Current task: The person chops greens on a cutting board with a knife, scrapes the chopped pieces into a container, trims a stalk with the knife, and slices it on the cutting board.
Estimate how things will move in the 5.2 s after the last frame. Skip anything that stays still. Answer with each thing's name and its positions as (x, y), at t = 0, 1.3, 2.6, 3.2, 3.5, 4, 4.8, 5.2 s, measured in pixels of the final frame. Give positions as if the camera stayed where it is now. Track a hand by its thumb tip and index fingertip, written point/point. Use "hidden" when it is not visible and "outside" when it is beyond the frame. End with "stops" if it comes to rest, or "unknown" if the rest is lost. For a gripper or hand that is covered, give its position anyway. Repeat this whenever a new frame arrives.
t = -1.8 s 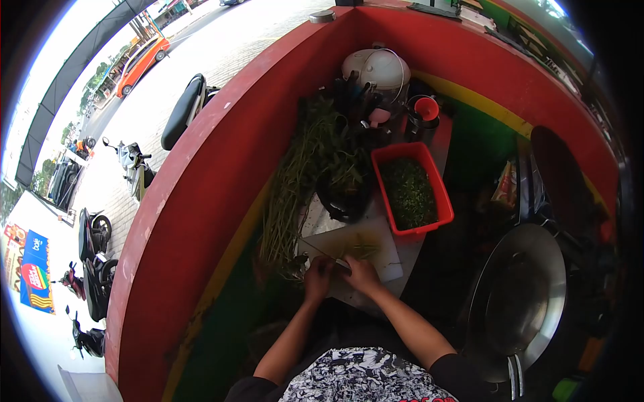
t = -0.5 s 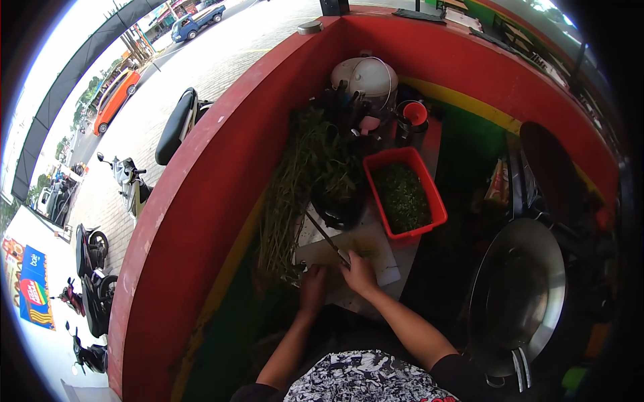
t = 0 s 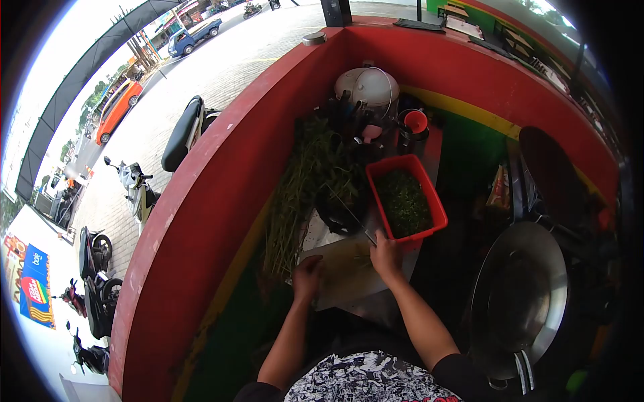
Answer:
kitchen knife: (359, 223) (347, 219) (351, 227) (343, 231) (331, 242) (349, 217) (342, 229) (336, 231)
long green stalk: hidden (309, 264) (344, 252) (344, 260) (342, 262) (334, 257) (337, 258) (338, 253)
left hand: (322, 263)/(321, 255) (319, 262)/(315, 254) (342, 257)/(349, 255) (345, 267)/(341, 262) (347, 265)/(346, 261) (334, 260)/(339, 254) (339, 263)/(338, 258) (341, 267)/(336, 262)
right hand: (372, 242)/(376, 237) (362, 242)/(367, 234) (347, 270)/(356, 263) (350, 269)/(357, 266) (347, 265)/(354, 262) (355, 256)/(361, 253) (345, 273)/(354, 270) (347, 273)/(354, 267)

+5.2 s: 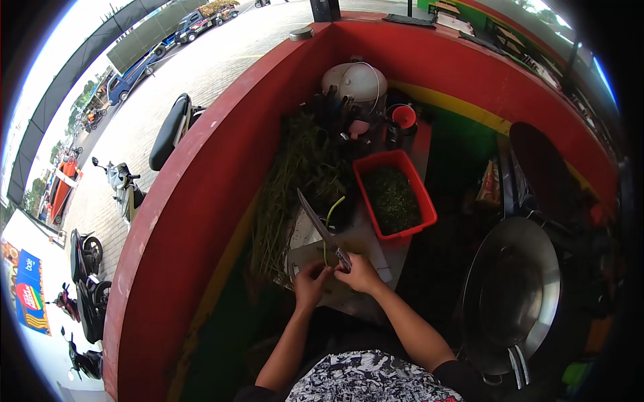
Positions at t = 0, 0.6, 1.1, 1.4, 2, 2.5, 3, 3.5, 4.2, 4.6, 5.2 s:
kitchen knife: (323, 229) (344, 214) (340, 214) (324, 238) (330, 234) (331, 226) (333, 227) (320, 229) (336, 260) (340, 273) (337, 286)
long green stalk: (325, 251) (311, 259) (302, 258) (307, 252) (323, 257) (310, 258) (304, 248) (293, 273) (277, 279) (287, 282) (308, 288)
left hand: (329, 266)/(323, 261) (319, 267)/(315, 263) (316, 264)/(314, 258) (320, 264)/(318, 261) (330, 269)/(328, 264) (319, 264)/(318, 262) (327, 268)/(325, 267) (322, 266)/(321, 262) (283, 272)/(286, 272) (297, 283)/(294, 276) (313, 287)/(311, 283)
right hand: (335, 272)/(342, 265) (351, 251)/(358, 252) (350, 252)/(357, 247) (337, 278)/(343, 270) (338, 274)/(343, 269) (342, 258)/(348, 257) (332, 269)/(341, 268) (333, 265)/(339, 261) (341, 268)/(351, 265) (349, 290)/(358, 293) (350, 301)/(358, 298)

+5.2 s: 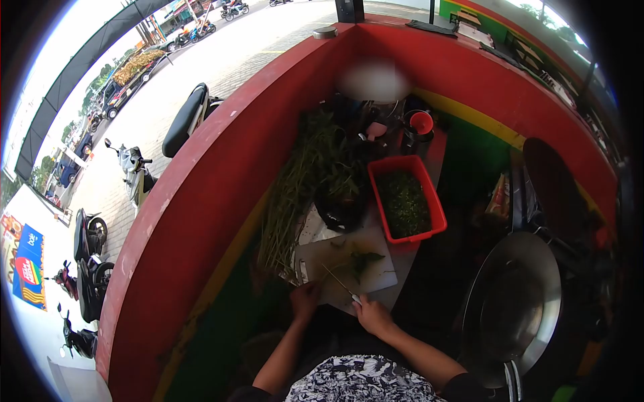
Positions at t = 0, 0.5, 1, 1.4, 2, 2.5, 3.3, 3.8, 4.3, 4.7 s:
kitchen knife: (343, 285) (337, 286) (339, 277) (337, 284) (335, 285) (361, 277) (381, 278) (376, 280) (367, 276) (375, 276)
long green stalk: (313, 284) (317, 278) (305, 270) (301, 274) (306, 272) (323, 266) hidden hidden hidden (318, 234)
small bunch of green leaves: (363, 261) (363, 261) (363, 261) (363, 261) (363, 261) (363, 261) (363, 261) (342, 255) (318, 245) (318, 245)
left hand: (319, 284)/(316, 280) (319, 281)/(316, 278) (311, 269)/(310, 258) (302, 272)/(301, 264) (314, 277)/(313, 271) (330, 268)/(326, 261) (331, 257)/(329, 247) (352, 267)/(352, 254) (315, 240)/(313, 236) (324, 232)/(321, 231)
right hand: (355, 301)/(362, 299) (353, 304)/(361, 302) (353, 299)/(361, 298) (350, 301)/(359, 301) (346, 301)/(354, 301) (371, 297)/(377, 301) (382, 301)/(390, 303) (378, 305)/(386, 307) (374, 301)/(381, 303) (379, 300)/(386, 302)

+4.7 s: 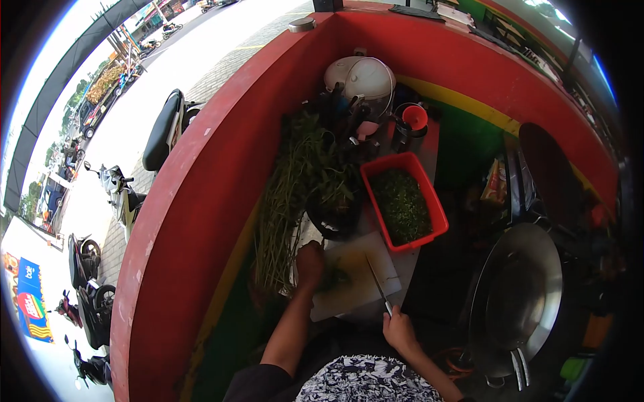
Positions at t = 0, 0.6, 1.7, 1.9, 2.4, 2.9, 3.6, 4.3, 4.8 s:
kitchen knife: (379, 287) (403, 302) (371, 272) (372, 272) (366, 278) (362, 281) stops
long green stalk: (315, 248) (306, 261) (348, 280) (350, 280) (348, 278) (345, 276) (351, 289) (358, 291) (361, 299)
left hand: (321, 246)/(318, 244) (313, 249)/(311, 244) (357, 276)/(359, 270) (358, 277)/(360, 272) (352, 277)/(356, 267) (347, 275)/(351, 258) (357, 297)/(366, 259) (344, 276)/(351, 249) (351, 286)/(353, 251)
right hand: (386, 312)/(392, 312) (402, 322)/(408, 324) (381, 311)/(385, 315) (383, 311)/(385, 317) (380, 320)/(386, 325) (377, 328)/(384, 329) stops

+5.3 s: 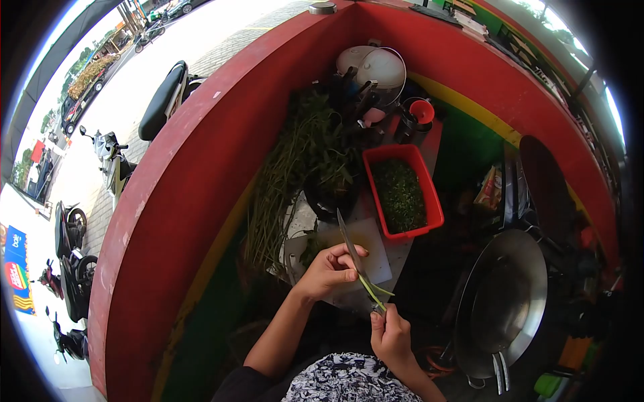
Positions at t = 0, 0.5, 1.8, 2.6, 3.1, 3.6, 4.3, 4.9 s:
kitchen knife: (357, 263) (401, 257) (369, 273) (368, 267) (366, 262) (362, 261) (360, 262) (357, 257)
long green stalk: (369, 287) (355, 256) (350, 250) stops
left hand: (355, 274)/(361, 249) (351, 250)/(349, 248) (349, 252)/(352, 245) stops
right hand: (372, 312)/(378, 308) (402, 297)/(403, 302) (372, 297)/(379, 281) (369, 290)/(375, 277) (368, 285)/(374, 271) (365, 284)/(370, 270) (363, 286)/(368, 273) (360, 278)/(365, 265)

